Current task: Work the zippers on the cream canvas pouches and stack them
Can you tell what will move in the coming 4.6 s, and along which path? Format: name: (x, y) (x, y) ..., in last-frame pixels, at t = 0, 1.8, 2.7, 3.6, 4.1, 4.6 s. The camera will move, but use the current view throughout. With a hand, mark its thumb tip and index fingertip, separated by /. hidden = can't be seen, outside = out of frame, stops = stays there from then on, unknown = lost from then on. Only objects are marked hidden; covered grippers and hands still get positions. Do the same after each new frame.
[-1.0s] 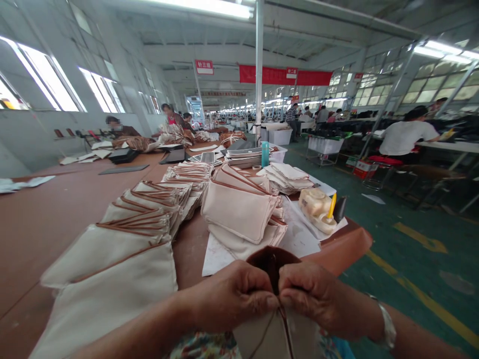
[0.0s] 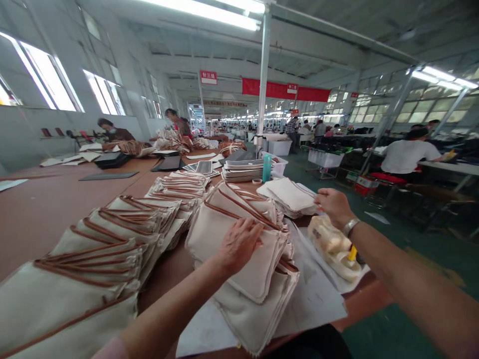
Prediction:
cream canvas pouch with brown zipper: (234, 249) hidden outside outside outside outside
cream canvas pouch with brown zipper: hidden (237, 265) (237, 281) stops
right hand: (311, 195)/(311, 193) (220, 232)/(219, 228) outside outside outside outside

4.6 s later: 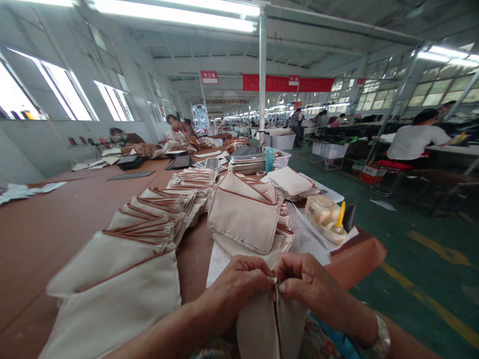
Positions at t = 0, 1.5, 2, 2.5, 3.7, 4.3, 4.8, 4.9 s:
cream canvas pouch with brown zipper: (271, 319) (276, 325) (278, 324) (277, 324) (284, 334) (282, 329) (262, 332) (255, 334)
left hand: (272, 287)/(275, 290) (283, 291)/(274, 299) (271, 289)/(277, 296) (269, 292)/(274, 296) (291, 310)/(266, 316) (263, 263)/(266, 310) (281, 256)/(260, 279) (273, 247)/(265, 284)
right hand: (282, 292)/(281, 289) (289, 298)/(284, 294) (284, 292)/(283, 289) (285, 288)/(285, 288) (295, 279)/(303, 307) (295, 307)/(307, 324) (284, 292)/(271, 245) (284, 300)/(268, 259)

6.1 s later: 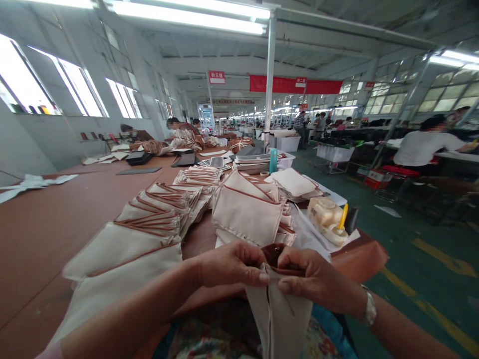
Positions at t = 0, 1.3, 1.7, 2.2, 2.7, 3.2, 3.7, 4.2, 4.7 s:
cream canvas pouch with brown zipper: (279, 307) (286, 317) (284, 319) (286, 322) (290, 322) (288, 315) (267, 242) (285, 199) (295, 177)
cream canvas pouch with brown zipper: (246, 216) (246, 216) (246, 216) (246, 216) (246, 216) (246, 216) (246, 216) (247, 213) (238, 224)
left hand: (270, 286)/(269, 286) (276, 294)/(270, 300) (272, 296)/(282, 309) (298, 297)/(277, 311) (297, 304)/(275, 313) (294, 295)/(266, 305) (240, 217)/(245, 200) (268, 206)/(269, 199) (261, 222)/(257, 226)
right hand: (281, 290)/(287, 283) (288, 285)/(289, 290) (298, 295)/(293, 303) (306, 317)/(298, 321) (298, 302)/(308, 318) (298, 292)/(306, 307) (286, 207)/(277, 213) unknown

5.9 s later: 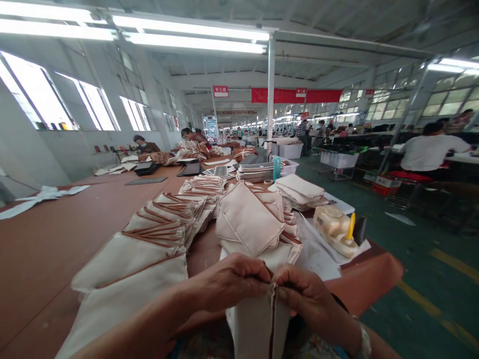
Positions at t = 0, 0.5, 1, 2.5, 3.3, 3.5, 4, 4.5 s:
cream canvas pouch with brown zipper: (259, 321) (274, 323) (281, 330) (287, 336) (291, 345) (292, 346) (291, 345) (297, 344)
left hand: (271, 294)/(268, 301) (275, 299)/(267, 304) (264, 293)/(270, 297) (284, 305)/(281, 313) (298, 317)/(289, 326) (300, 321)/(291, 327) (292, 324)/(290, 328) (285, 321)/(282, 306)
right hand: (278, 292)/(279, 298) (284, 287)/(286, 305) (280, 299)/(275, 300) (290, 299)/(292, 308) (309, 334)/(301, 337) (314, 315)/(307, 316) (304, 317)/(309, 331) (302, 310)/(301, 330)

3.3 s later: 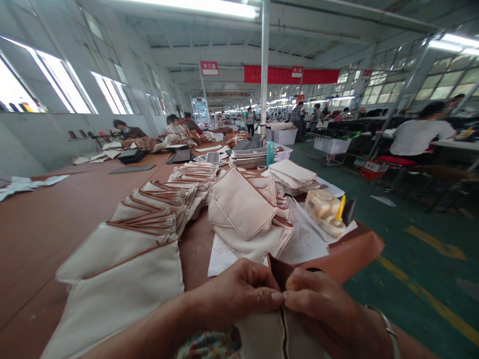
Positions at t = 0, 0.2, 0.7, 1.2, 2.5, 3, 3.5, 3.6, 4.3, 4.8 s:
cream canvas pouch with brown zipper: (278, 323) (280, 325) (280, 324) (287, 323) (291, 337) (281, 278) (276, 292) (275, 295) (273, 303) (272, 307)
left hand: (285, 301)/(276, 308) (287, 306)/(278, 309) (280, 307)/(278, 310) (272, 304)/(270, 291) (294, 306)/(266, 315) (271, 317)/(251, 311) (278, 320)/(259, 318) (267, 319)/(239, 309) (290, 294)/(266, 290) (259, 287)/(264, 290)
right hand: (297, 315)/(288, 319) (302, 297)/(295, 298) (292, 299)/(296, 311) (290, 294)/(289, 311) (302, 310)/(298, 316) (300, 298)/(311, 301) (290, 338)/(290, 314) (280, 328)/(298, 315) (283, 302)/(278, 279) (276, 286)/(282, 289)

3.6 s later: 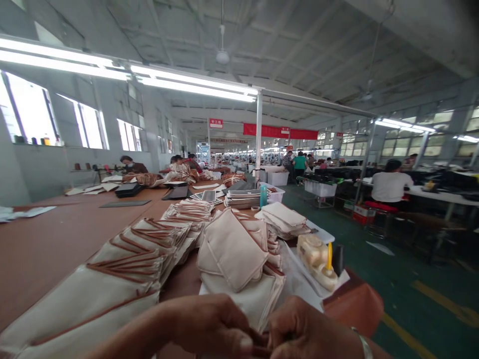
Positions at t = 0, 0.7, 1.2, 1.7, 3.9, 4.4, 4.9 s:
cream canvas pouch with brown zipper: (260, 344) (259, 356) outside outside (263, 316) (265, 320) (272, 322)
left hand: outside (274, 343)/(254, 341) (247, 339)/(252, 345) (250, 331)/(256, 339) unknown
right hand: outside (267, 350)/(266, 330) (263, 336)/(269, 344) (262, 329)/(269, 335) (265, 337)/(271, 333) (261, 344)/(264, 344) outside

